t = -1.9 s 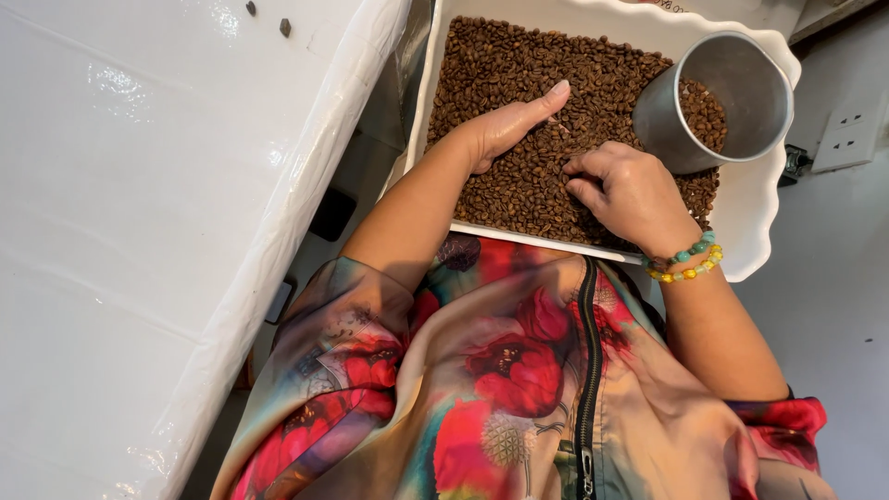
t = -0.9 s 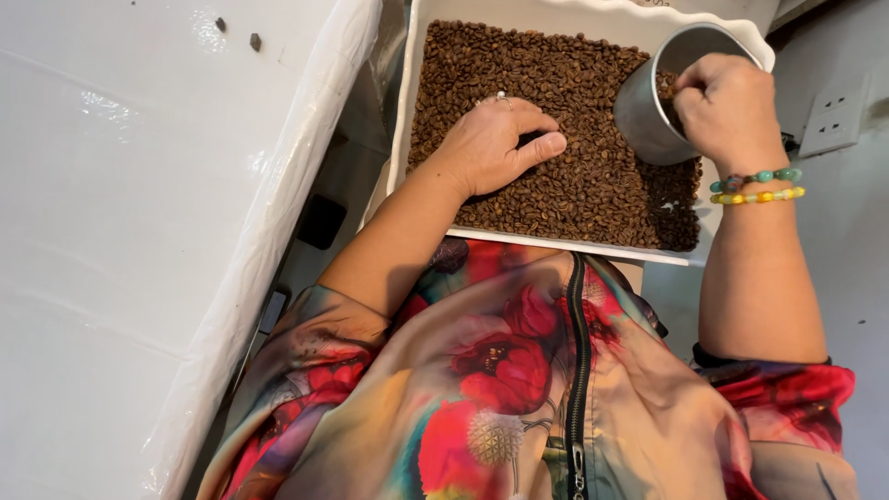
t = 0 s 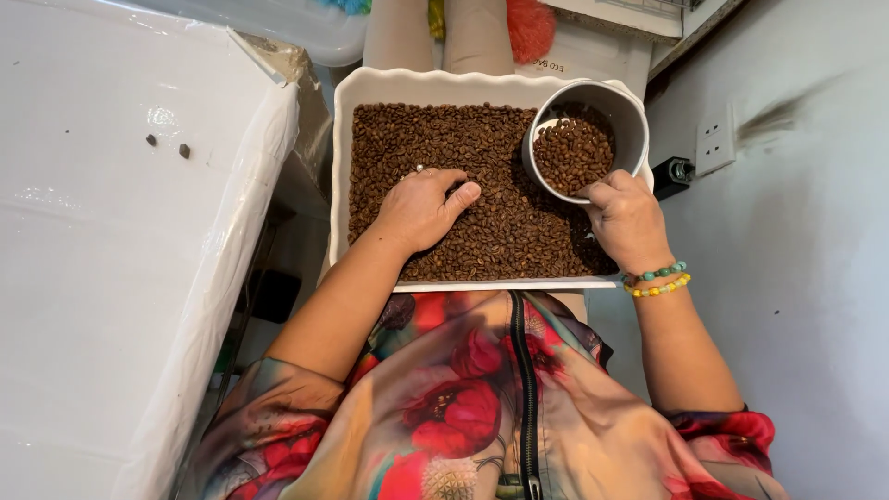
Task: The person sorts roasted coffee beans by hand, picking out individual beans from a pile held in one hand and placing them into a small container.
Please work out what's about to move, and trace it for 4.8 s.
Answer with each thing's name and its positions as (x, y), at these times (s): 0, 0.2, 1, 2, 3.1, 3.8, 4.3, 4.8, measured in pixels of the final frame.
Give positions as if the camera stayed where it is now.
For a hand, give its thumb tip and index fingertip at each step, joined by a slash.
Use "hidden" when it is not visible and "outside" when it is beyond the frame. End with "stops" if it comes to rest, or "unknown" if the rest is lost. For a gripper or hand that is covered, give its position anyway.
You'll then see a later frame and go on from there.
left hand: (476, 181)/(461, 175) (476, 181)/(463, 177) (496, 190)/(467, 178) (437, 139)/(457, 149) (424, 139)/(486, 184) (424, 142)/(467, 156) (430, 142)/(486, 185) (433, 138)/(494, 189)
right hand: (589, 198)/(584, 199) (593, 200)/(583, 201) (566, 241)/(569, 215) (516, 189)/(510, 181) (499, 208)/(496, 199) (484, 215)/(474, 204) (476, 214)/(471, 209) (531, 180)/(528, 177)

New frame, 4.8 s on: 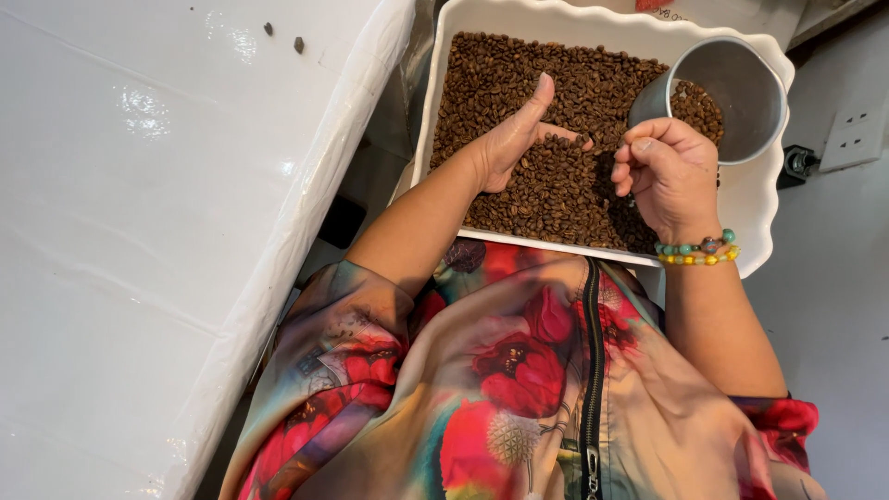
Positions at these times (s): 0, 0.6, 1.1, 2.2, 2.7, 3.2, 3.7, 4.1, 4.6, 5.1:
left hand: (543, 74)/(592, 145) (550, 83)/(585, 141) (563, 94)/(585, 146) (578, 129)/(588, 141) (589, 144)/(595, 138) (592, 154)/(590, 147) (587, 178)/(593, 160) (582, 182)/(590, 162) (589, 235)/(619, 193) (570, 208)/(583, 184)
right hand: (639, 141)/(636, 136) (595, 212)/(583, 194) (581, 215)/(574, 200) (637, 189)/(635, 201) (679, 204)/(669, 205) (697, 201)/(666, 195) (698, 216)/(671, 190) (687, 223)/(677, 180) (765, 121)/(785, 93) (638, 255)/(645, 214)

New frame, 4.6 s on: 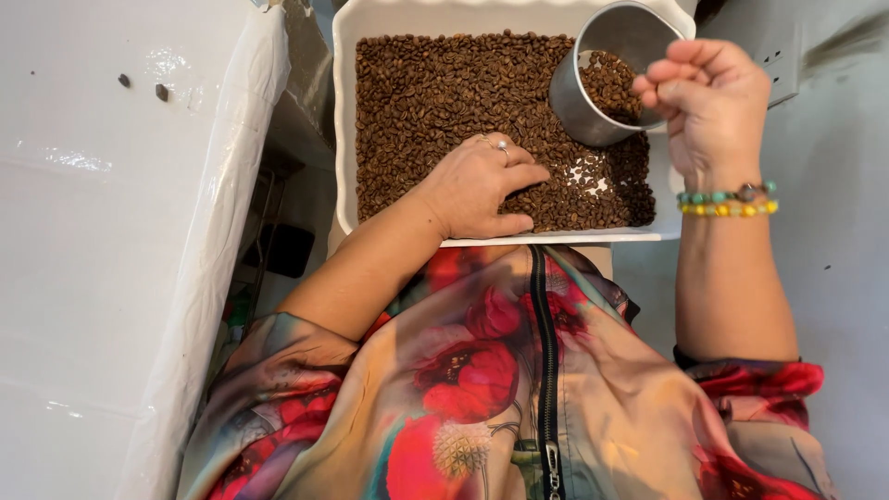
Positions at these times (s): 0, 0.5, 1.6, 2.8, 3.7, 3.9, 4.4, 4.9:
left hand: (525, 219)/(544, 172) (505, 194)/(512, 169) (468, 89)/(483, 134) (464, 94)/(484, 136) (471, 99)/(485, 134) stops
right hand: (666, 77)/(677, 47) (578, 228)/(579, 186) (608, 185)/(601, 189) (548, 222)/(552, 225) (559, 186)/(550, 177) (560, 191)/(547, 180) (532, 203)/(515, 194) (520, 206)/(506, 193)

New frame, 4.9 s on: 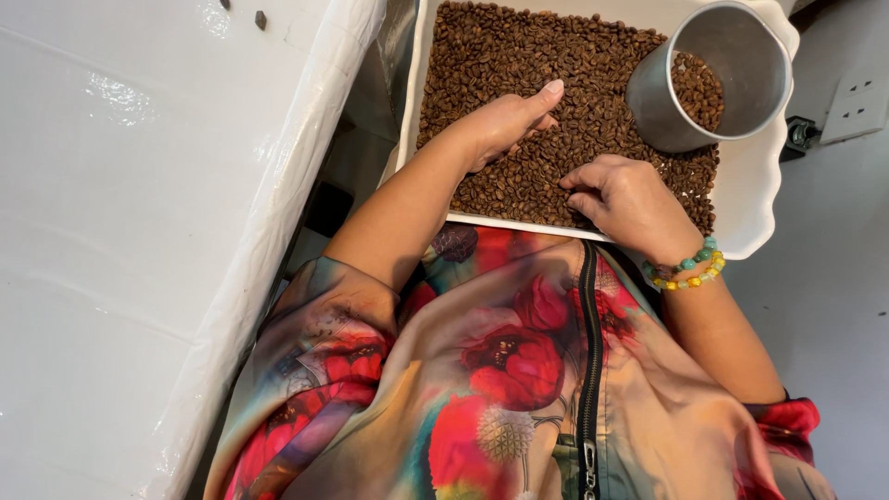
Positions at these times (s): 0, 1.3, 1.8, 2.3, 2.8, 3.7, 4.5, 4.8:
right hand: (582, 202)/(570, 187) (574, 204)/(568, 196) (586, 188)/(585, 191) (594, 183)/(589, 183) (600, 186)/(593, 178) (594, 200)/(586, 189) (593, 187)/(591, 188) (593, 186)/(592, 189)

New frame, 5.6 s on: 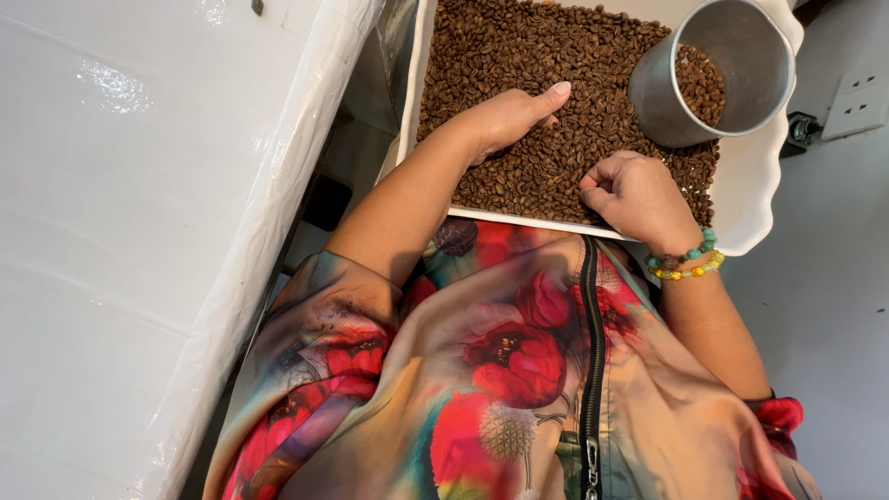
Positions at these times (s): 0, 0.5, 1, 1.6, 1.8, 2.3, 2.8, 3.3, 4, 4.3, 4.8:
right hand: (592, 191)/(598, 192) (613, 167)/(608, 171) (600, 195)/(584, 187) (576, 186)/(568, 177) (567, 187)/(556, 172) (585, 174)/(574, 164) (597, 170)/(590, 162) (579, 184)/(568, 172) (579, 170)/(581, 167) (593, 163)/(590, 162) (606, 156)/(602, 145)

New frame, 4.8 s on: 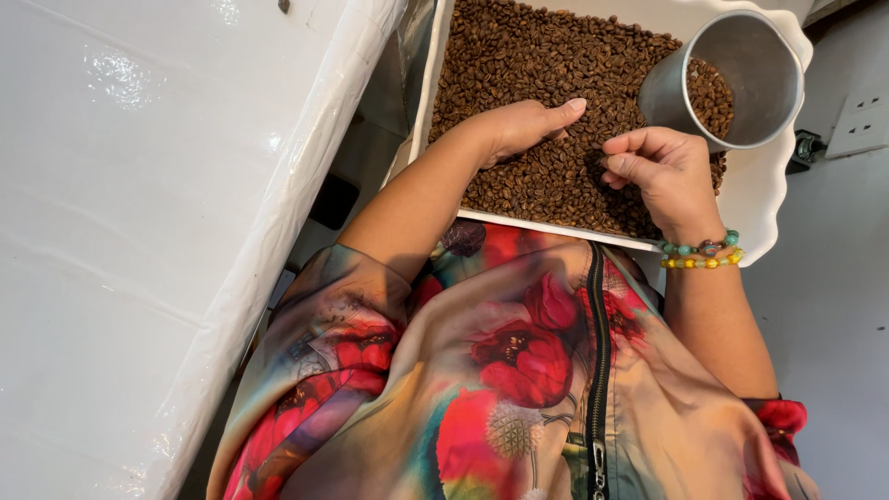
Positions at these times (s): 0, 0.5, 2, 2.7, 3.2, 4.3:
right hand: (616, 161)/(612, 150) (623, 163)/(611, 162) (607, 176)/(601, 175) (597, 184)/(597, 179) (630, 156)/(627, 163) (572, 194)/(570, 186)

